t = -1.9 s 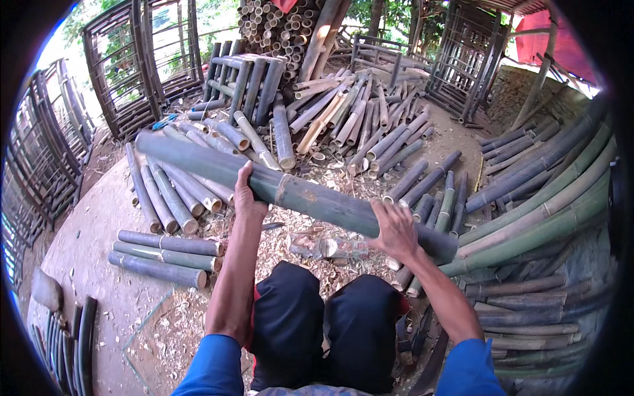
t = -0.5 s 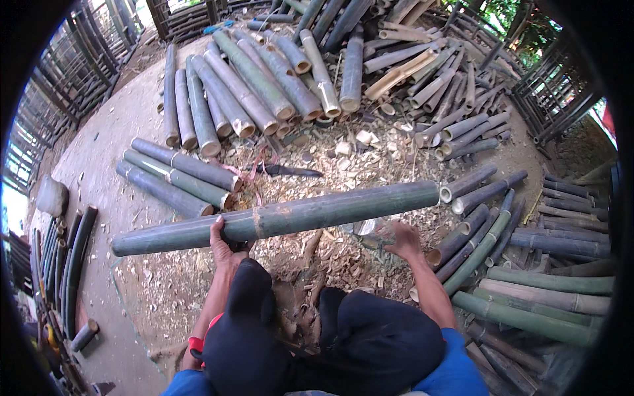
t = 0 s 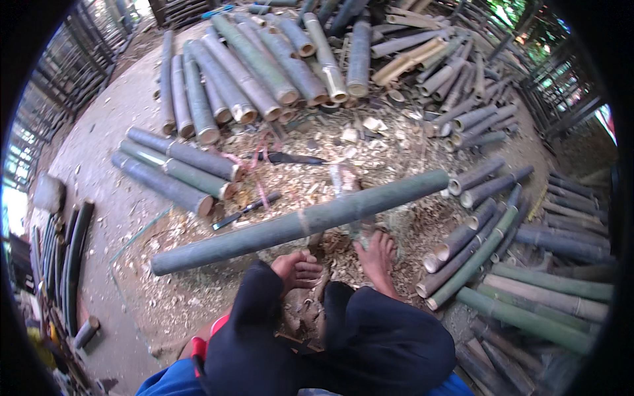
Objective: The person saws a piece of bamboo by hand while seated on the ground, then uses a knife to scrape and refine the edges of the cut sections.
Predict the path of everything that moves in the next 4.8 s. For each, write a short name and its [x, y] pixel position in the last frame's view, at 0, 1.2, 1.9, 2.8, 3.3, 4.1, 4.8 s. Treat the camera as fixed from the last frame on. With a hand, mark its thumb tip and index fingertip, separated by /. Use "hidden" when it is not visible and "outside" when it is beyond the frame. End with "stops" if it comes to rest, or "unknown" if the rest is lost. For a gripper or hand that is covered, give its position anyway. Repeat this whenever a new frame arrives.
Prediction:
brown split bamboo strip: [248, 77] [248, 77] [249, 73] [431, 185] [357, 219] [345, 225] [426, 246]
left hand: [308, 255]/[314, 260] [246, 172]/[243, 156] [288, 110]/[286, 113] [319, 279]/[321, 270] [246, 281]/[249, 274] [252, 266]/[251, 261] [220, 162]/[213, 139]
right hand: [356, 246]/[378, 234] [365, 248]/[384, 238] [350, 249]/[371, 236] [408, 173]/[425, 166] [345, 223]/[348, 226] [355, 214]/[352, 221] [430, 243]/[431, 238]

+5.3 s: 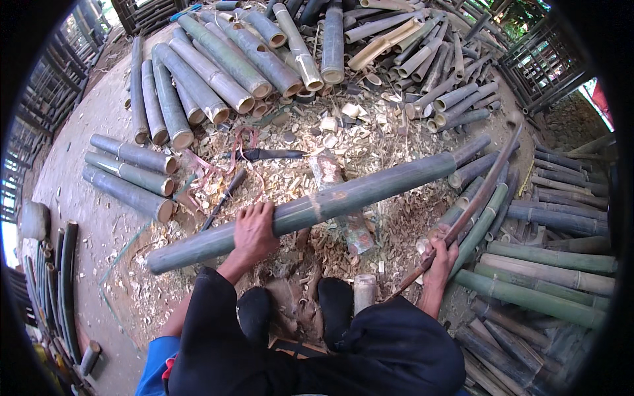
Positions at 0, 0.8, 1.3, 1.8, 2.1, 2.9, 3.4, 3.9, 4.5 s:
long green bamboo pole: [305, 211] [268, 225] [268, 225] [339, 195] [331, 204] [319, 211] [323, 211] [321, 210] [317, 205]
brown split bamboo strip: [466, 218] [218, 224] [238, 214] [284, 191] [263, 204] [261, 224] [266, 226] [266, 224] [192, 226]
broad curved machete: hidden hidden hidden [399, 338] [409, 312] [374, 229] [364, 217] [366, 233] [396, 292]
left hand: [275, 239]/[271, 207] [248, 225]/[245, 209] [247, 219]/[237, 210] [230, 213]/[230, 201] [244, 215]/[239, 203] [244, 245]/[235, 223] [243, 251]/[235, 228] [244, 249]/[237, 228] [185, 228]/[173, 203]
right hand: [433, 239]/[440, 228] [309, 230]/[289, 189] [351, 293]/[348, 281] [403, 306]/[405, 306] [389, 334]/[406, 323] [376, 242]/[373, 239] [367, 228]/[370, 228] [372, 245]/[375, 243] [389, 302]/[406, 285]

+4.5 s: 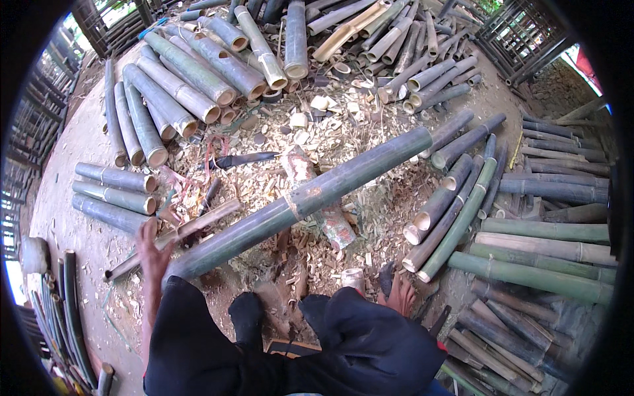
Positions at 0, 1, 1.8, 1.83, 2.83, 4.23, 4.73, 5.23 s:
long green bamboo pole: [295, 203] [326, 168] [319, 172] [325, 172] [323, 185] [309, 196] [307, 196] [303, 198]
brown split bamboo strip: [175, 239] hidden [164, 245] stops
hand saw with orange handle: [437, 327] [437, 327] [418, 371] [423, 373] [509, 274] [400, 217] [366, 186] [374, 207]
left hand: [169, 241]/[154, 218] [238, 251]/[231, 226] [217, 231]/[211, 218] [215, 229]/[210, 217] [321, 179]/[311, 172] [333, 206]/[315, 179] [328, 214]/[315, 184] [321, 213]/[308, 186]
right hand: [381, 293]/[397, 274] [405, 344]/[410, 339] [384, 383]/[388, 386] [385, 383]/[387, 386] [441, 309]/[441, 286] [397, 274]/[393, 251] [374, 242]/[372, 223] [382, 267]/[379, 248]

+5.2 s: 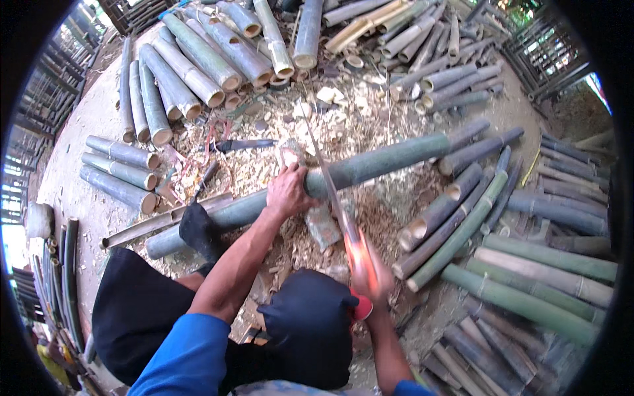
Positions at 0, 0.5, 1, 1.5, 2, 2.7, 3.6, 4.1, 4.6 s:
long green bamboo pole: [300, 188] [298, 188] [302, 186] [308, 187] [302, 186] [298, 189] [299, 191] [323, 178] [338, 179]
hand saw with orange handle: [339, 208] [358, 270] [356, 255] [345, 198] [331, 177] [358, 277] [358, 272] [331, 195] [346, 211]
left hand: [315, 206]/[304, 176] [314, 206]/[304, 176] [318, 202]/[310, 170] [322, 202]/[313, 173] [319, 203]/[310, 175] [313, 200]/[305, 172] [312, 198]/[304, 169] [369, 174]/[360, 148] [366, 179]/[355, 158]
right hand: [363, 270]/[364, 250] [368, 306]/[372, 280] [376, 306]/[376, 282] [356, 254]/[361, 231] [349, 227]/[352, 205] [381, 319]/[382, 294] [372, 300]/[376, 278] [342, 228]/[344, 211] [355, 263]/[359, 243]

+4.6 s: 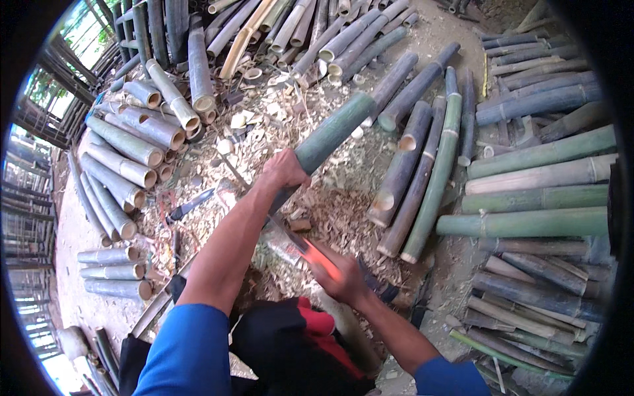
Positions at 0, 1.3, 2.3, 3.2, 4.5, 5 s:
long green bamboo pole: [277, 196] [269, 200] [267, 202] [271, 205] [215, 259] [215, 259]
short green bamboo section: hidden hidden hidden hidden [305, 121] [314, 23]
hand saw with orange handle: [282, 228] [265, 215] [309, 264] [289, 232] [281, 229] [272, 222]
left hand: [301, 182]/[284, 168] [303, 184]/[284, 168] [300, 183]/[280, 167] [310, 184]/[290, 169] [313, 148]/[287, 133] [192, 45]/[181, 7]
right hand: [315, 272]/[312, 250] [288, 261]/[292, 236] [330, 292]/[330, 268] [327, 275]/[325, 260] [306, 263]/[307, 240] [298, 255]/[298, 237]

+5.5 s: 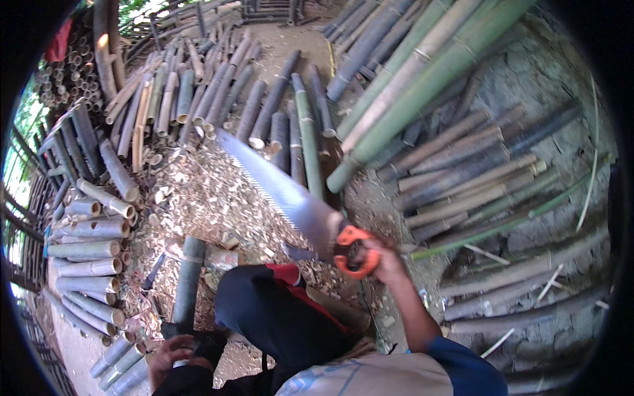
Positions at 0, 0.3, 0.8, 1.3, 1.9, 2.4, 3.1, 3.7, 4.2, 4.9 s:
long green bamboo pole: [186, 292] [186, 292] [186, 292] [186, 292] [186, 292] [186, 292] [195, 316] [97, 301] [195, 270] [196, 273]
brown split bamboo strip: [159, 362] [159, 362] [159, 362] [165, 365] [91, 273] [84, 262] stops
short mottled wooden log: [210, 257] [210, 257] [210, 257] [210, 257] [210, 257] [210, 257] [203, 256] [181, 162] stops
hand saw with orange handle: [302, 210] [419, 265] [365, 232] [365, 232] [365, 232] [365, 232] [365, 232] [365, 232] [365, 232] hidden
slim knife with long dark handle: [158, 309] [158, 309] [158, 309] [158, 309] [158, 309] [136, 327] [117, 306] [117, 306] [117, 306] [132, 322]
gray notched bamboo tube: [280, 144] [280, 144] [280, 144] [280, 144] [280, 144] [280, 144] [280, 144] [280, 144] [284, 160] [242, 162]
left hand: [186, 354]/[186, 340] [215, 369]/[219, 357] [219, 364]/[217, 351] [171, 353]/[168, 348] [92, 283]/[79, 275] [147, 321]/[137, 320] [170, 342]/[179, 338] [124, 318]/[97, 316] [206, 267]/[182, 246] [141, 354]/[146, 350]
right hand: [364, 237]/[350, 231] [451, 287]/[444, 286] [364, 275]/[364, 270] [318, 257]/[312, 246] [258, 285]/[248, 280] [253, 293]/[245, 289] [240, 273]/[238, 250] [230, 180]/[248, 156] [275, 208]/[297, 189] [310, 208]/[295, 196]

